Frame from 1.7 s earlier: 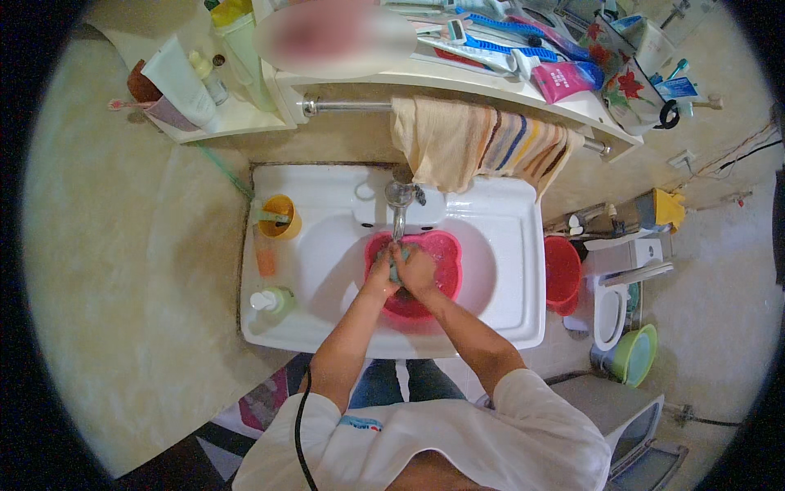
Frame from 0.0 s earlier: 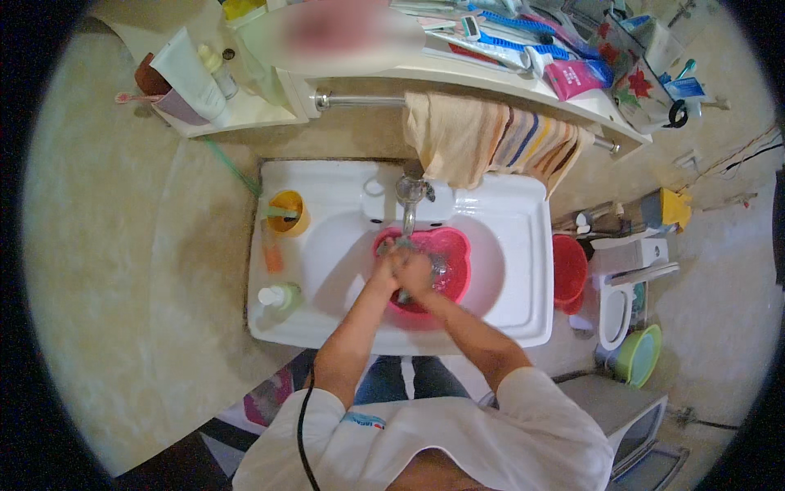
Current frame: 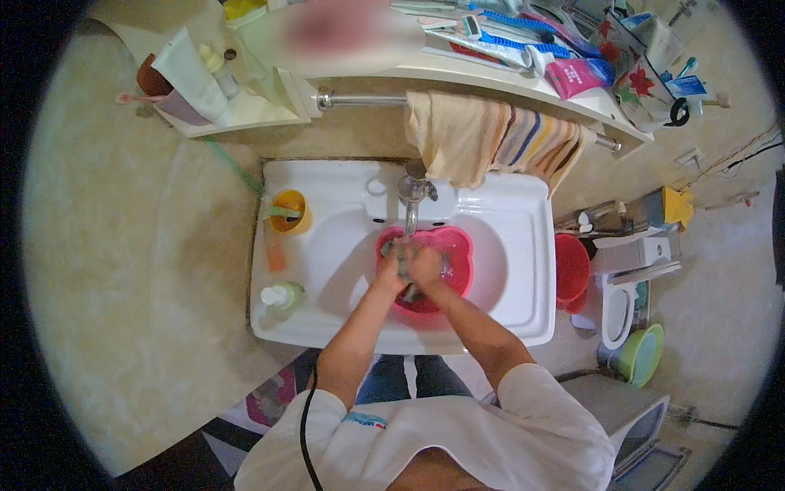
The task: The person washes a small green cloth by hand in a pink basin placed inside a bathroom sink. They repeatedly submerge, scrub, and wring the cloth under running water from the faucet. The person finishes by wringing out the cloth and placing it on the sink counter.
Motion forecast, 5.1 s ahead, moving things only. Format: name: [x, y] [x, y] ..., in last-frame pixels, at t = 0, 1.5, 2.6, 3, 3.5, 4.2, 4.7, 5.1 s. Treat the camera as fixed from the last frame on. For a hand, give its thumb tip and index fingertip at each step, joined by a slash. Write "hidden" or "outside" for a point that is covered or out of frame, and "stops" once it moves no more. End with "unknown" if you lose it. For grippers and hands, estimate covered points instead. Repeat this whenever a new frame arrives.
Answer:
small green cloth: [406, 268] [412, 269] [419, 267] [412, 264] [424, 266] [414, 262] [419, 254] [413, 257]
left hand: [396, 238]/[408, 241] [388, 237]/[404, 236] [401, 243]/[401, 230] [390, 237]/[404, 237] [390, 244]/[403, 244] [389, 239]/[409, 237] [387, 235]/[410, 233] [403, 256]/[408, 263]
right hand: [402, 246]/[406, 249] [409, 276]/[407, 260] [414, 269]/[421, 247] [411, 277]/[412, 255] [392, 248]/[400, 252] [441, 225]/[422, 231] [423, 281]/[427, 255] [432, 283]/[431, 256]

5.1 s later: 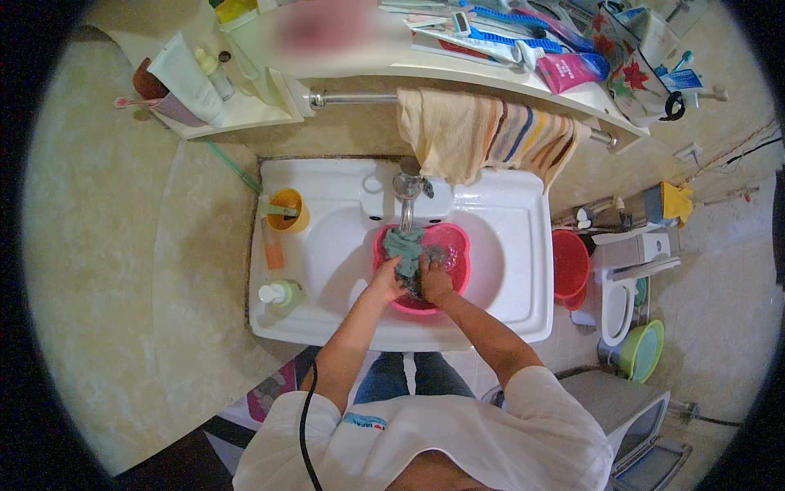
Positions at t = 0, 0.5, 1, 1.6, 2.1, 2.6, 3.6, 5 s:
small green cloth: [407, 255] [402, 261] [405, 264] [399, 261] [399, 273] [399, 257] [415, 269] [414, 262]
left hand: [397, 254]/[403, 261] [380, 240]/[405, 243] [401, 248]/[412, 247] [394, 249]/[402, 253] [385, 242]/[399, 247] [383, 241]/[395, 236] [395, 262]/[409, 256] [412, 271]/[408, 247]
right hand: [427, 280]/[426, 253] [408, 277]/[408, 256] [410, 250]/[419, 250] [417, 277]/[419, 254] [397, 281]/[399, 272] [429, 226]/[436, 202] [442, 248]/[411, 244] [431, 245]/[421, 245]

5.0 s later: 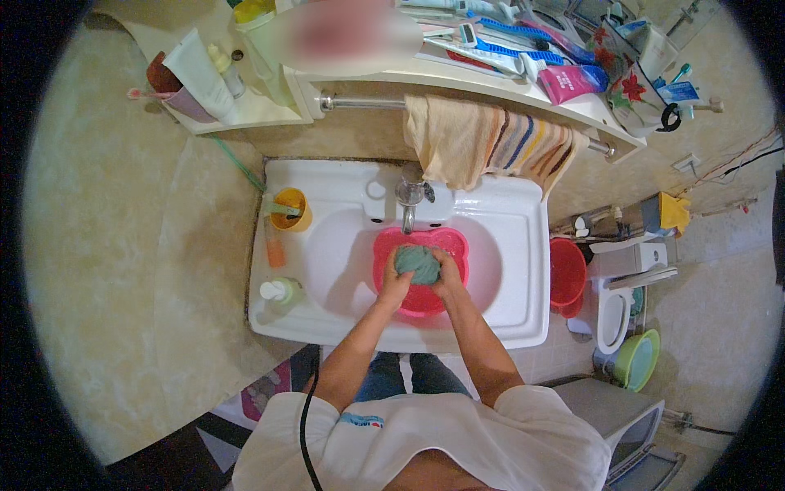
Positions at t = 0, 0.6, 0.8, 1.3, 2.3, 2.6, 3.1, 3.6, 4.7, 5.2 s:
small green cloth: [417, 264] [408, 272] [420, 265] [421, 278] [419, 301] [428, 273] [438, 263] [462, 277] [384, 274] [360, 313]
left hand: [415, 273]/[412, 249] [403, 253]/[412, 255] [405, 256]/[407, 250] [428, 284]/[430, 279] [443, 321]/[444, 318] [435, 288]/[436, 285] [413, 255]/[414, 248] [431, 242]/[441, 245] [370, 266]/[389, 261] [349, 299]/[362, 294]
right hand: [435, 248]/[425, 247] [411, 270]/[421, 264] [434, 257]/[439, 257] [411, 268]/[404, 264] [401, 287]/[401, 287] [422, 249]/[413, 254] [464, 279]/[467, 242] [488, 298]/[477, 280] [404, 291]/[401, 267] [371, 256]/[348, 260]

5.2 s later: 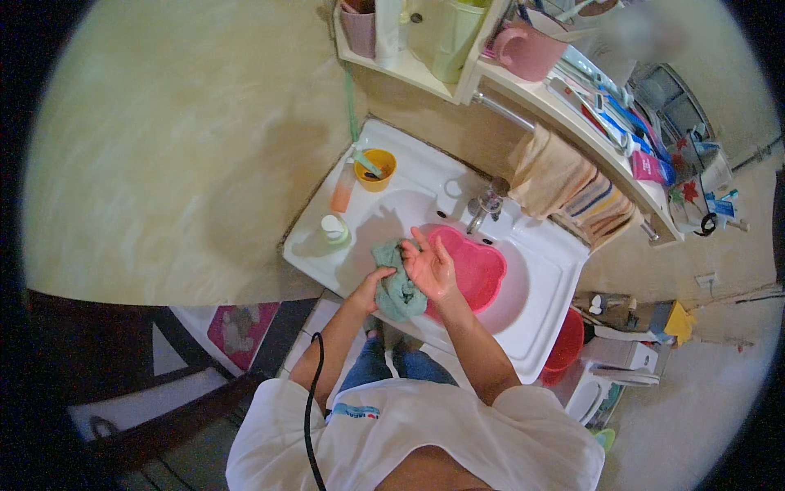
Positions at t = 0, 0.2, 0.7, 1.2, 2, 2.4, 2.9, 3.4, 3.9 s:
small green cloth: [396, 284] [381, 288] [338, 285] [314, 278] [308, 267] [306, 253] [310, 246] [309, 251] [304, 256]
left hand: [392, 268]/[403, 270] [383, 277]/[391, 278] [324, 265]/[324, 262] [291, 253]/[281, 256] [272, 241]/[282, 243] [297, 253]/[291, 243] [312, 258]/[300, 237] [299, 250]/[294, 241] [367, 254]/[369, 246]
right hand: [435, 237]/[414, 232] [415, 250]/[406, 244] [352, 280]/[349, 265] [317, 287]/[313, 276] [314, 276]/[313, 264] [312, 256]/[313, 247] [320, 266]/[325, 252] [349, 263]/[351, 251] [398, 246]/[400, 238]

